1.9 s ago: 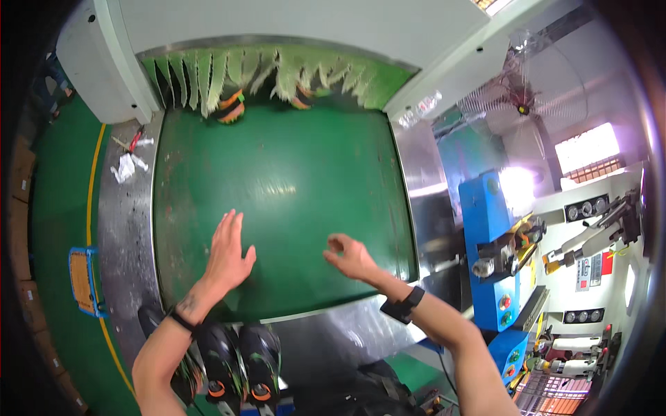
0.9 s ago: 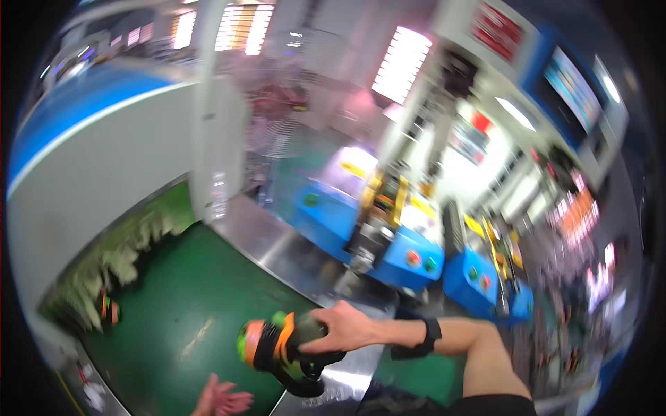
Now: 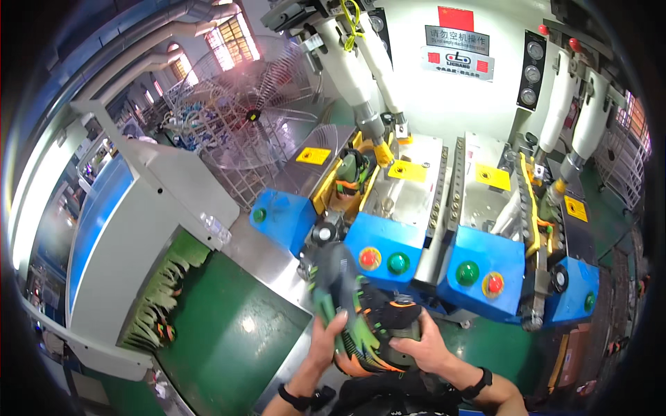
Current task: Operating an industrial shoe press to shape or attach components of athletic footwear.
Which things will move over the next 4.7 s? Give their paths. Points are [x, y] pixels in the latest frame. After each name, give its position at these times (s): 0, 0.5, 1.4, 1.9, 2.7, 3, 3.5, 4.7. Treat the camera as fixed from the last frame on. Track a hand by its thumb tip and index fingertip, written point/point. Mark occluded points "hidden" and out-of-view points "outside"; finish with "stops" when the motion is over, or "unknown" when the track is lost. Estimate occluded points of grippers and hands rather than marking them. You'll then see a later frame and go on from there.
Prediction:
black and green sneaker: [359, 317] [374, 232] [319, 163] [324, 175] [293, 215] stops
black and green sneaker: [353, 172] [345, 176] [278, 340] [303, 338] [310, 361] outside outside hidden
left hand: [343, 315]/[333, 300] [346, 174]/[350, 166] [268, 370]/[266, 363] [313, 366]/[295, 351] [309, 374]/[300, 363] outside outside outside
right hand: [390, 347]/[394, 310] [407, 291]/[427, 270] [355, 166]/[367, 160] [351, 171]/[372, 163] [390, 326]/[390, 299] [385, 380]/[378, 369] outside/[292, 406] unknown

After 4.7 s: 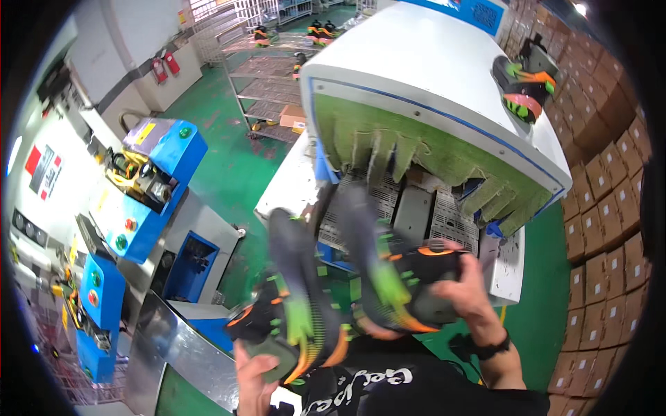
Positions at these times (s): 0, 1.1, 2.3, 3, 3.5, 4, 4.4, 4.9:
black and green sneaker: [291, 302] [379, 185] hidden hidden hidden hidden hidden hidden
black and green sneaker: [395, 270] [464, 224] hidden hidden hidden hidden hidden hidden
black and green sneaker: hidden hidden outside [119, 319] [171, 132] [184, 128] [139, 150] [133, 166]
black and green sneaker: [129, 154] [129, 154] [129, 154] [129, 154] [129, 154] [130, 152] [130, 249] [182, 319]
left hand: [272, 362]/[256, 319] [260, 353]/[246, 339] outside [137, 343]/[137, 333] [137, 166]/[131, 178] [127, 155]/[128, 157] [126, 253]/[120, 256] [164, 333]/[164, 337]
right hand: [434, 288]/[431, 244] [254, 358]/[234, 347] outside [140, 312]/[135, 311] [199, 135]/[200, 128] [201, 126]/[206, 124] [143, 147]/[143, 148] [137, 165]/[141, 157]

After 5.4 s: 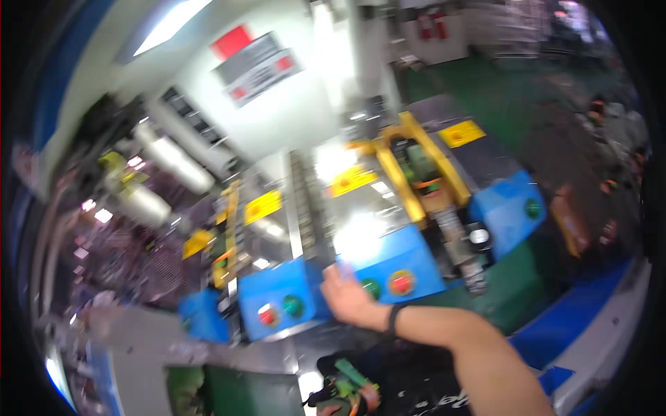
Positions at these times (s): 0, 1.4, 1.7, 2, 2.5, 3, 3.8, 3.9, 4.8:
black and green sneaker: [222, 253] [222, 253] [222, 253] [222, 253] [222, 253] [222, 253] [187, 338] [206, 373] [282, 391]
black and green sneaker: [346, 387] outside stops
black and green sneaker: hidden [154, 369] [210, 412] outside outside [245, 339] [211, 275] [223, 254] [246, 240]
left hand: [343, 411]/[336, 402] outside outside outside outside [218, 293]/[205, 288] [204, 370]/[197, 350] [229, 395]/[225, 383] [287, 414]/[283, 410]
right hand: [333, 302]/[327, 284] [203, 379]/[196, 381] [215, 395]/[207, 391] outside outside [325, 369]/[318, 334] [245, 273]/[240, 262] [239, 245]/[240, 236] [240, 236]/[247, 217]

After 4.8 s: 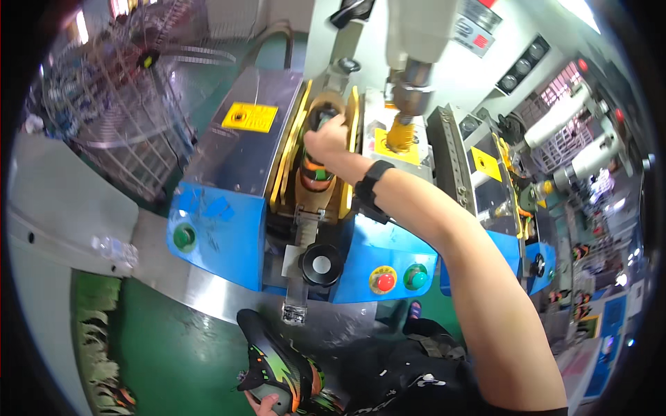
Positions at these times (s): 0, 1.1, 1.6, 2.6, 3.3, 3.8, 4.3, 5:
black and green sneaker: [276, 364] outside outside outside outside hidden hidden hidden
black and green sneaker: [325, 401] [325, 401] outside hidden hidden hidden hidden hidden
black and green sneaker: [124, 397] [124, 397] [124, 397] [124, 397] [124, 397] [124, 397] [125, 391] [280, 410]
left hand: [274, 394]/[254, 383] outside outside outside outside outside outside outside
right hand: [311, 134]/[337, 120] [399, 366]/[390, 351] outside/[309, 400] outside outside outside [115, 398]/[106, 389] outside/[315, 400]

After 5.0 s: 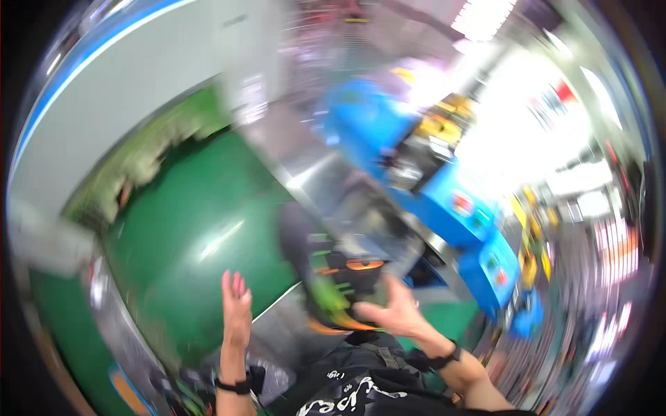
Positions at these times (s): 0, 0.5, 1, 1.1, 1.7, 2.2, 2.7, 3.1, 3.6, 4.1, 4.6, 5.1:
black and green sneaker: hidden [561, 267] [542, 255] [543, 255] [544, 303] [440, 337] [423, 314] [386, 346] [321, 304] [330, 321] stops
black and green sneaker: [331, 276] [509, 318] [528, 342] [528, 337] [539, 258] [533, 255] [549, 259] stops
black and green sneaker: hidden hidden hidden hidden hidden hidden hidden hidden hidden hidden [168, 154] [278, 303]
left hand: [250, 292]/[232, 267] [500, 326]/[490, 289] [534, 253]/[532, 242] [535, 253]/[533, 243] [511, 331]/[492, 294] [414, 333]/[401, 315] [393, 328]/[387, 310] [366, 360]/[350, 342] [326, 313]/[308, 296] [174, 294]/[159, 291] [173, 296]/[157, 293] [229, 286]/[268, 298]
right hand: [362, 309]/[373, 278] [507, 341]/[508, 317] [524, 373]/[514, 369] [524, 365]/[521, 360] [554, 267]/[550, 265] [535, 252]/[540, 252] [476, 254]/[489, 236] [439, 301]/[435, 291] [396, 305]/[393, 300] [212, 214]/[204, 197] [181, 148]/[171, 144] [327, 302]/[312, 282]

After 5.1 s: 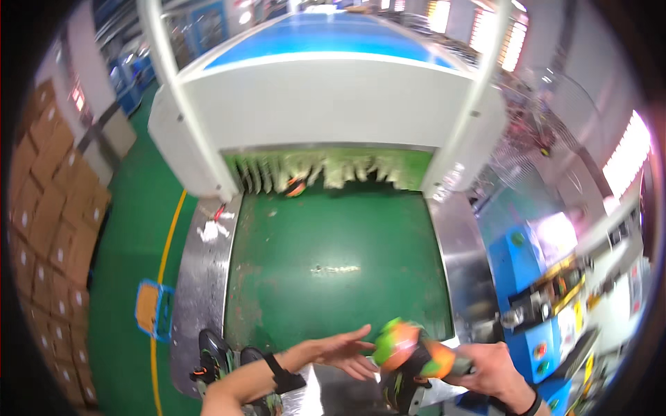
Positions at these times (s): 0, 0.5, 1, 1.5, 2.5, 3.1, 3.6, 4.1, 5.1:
black and green sneaker: [562, 284] [562, 284] [562, 284] [571, 279] [416, 321] [454, 319] [447, 366] [356, 359] outside
black and green sneaker: [416, 356] [456, 394] [536, 382] [561, 354] [556, 298] [556, 282] [556, 282] [556, 282] hidden
left hand: [367, 321]/[376, 346] outside/[452, 394] [552, 320]/[543, 300] [572, 276]/[575, 272] [401, 330]/[397, 328] [439, 333]/[439, 323] [428, 390]/[433, 372] [354, 387]/[345, 363] outside
right hand: [452, 371]/[453, 353] outside/[472, 413] [528, 415]/[536, 401] [559, 380]/[559, 375] [564, 291]/[563, 294] [549, 316]/[564, 302] [494, 402]/[508, 389] [435, 408]/[450, 388] unknown

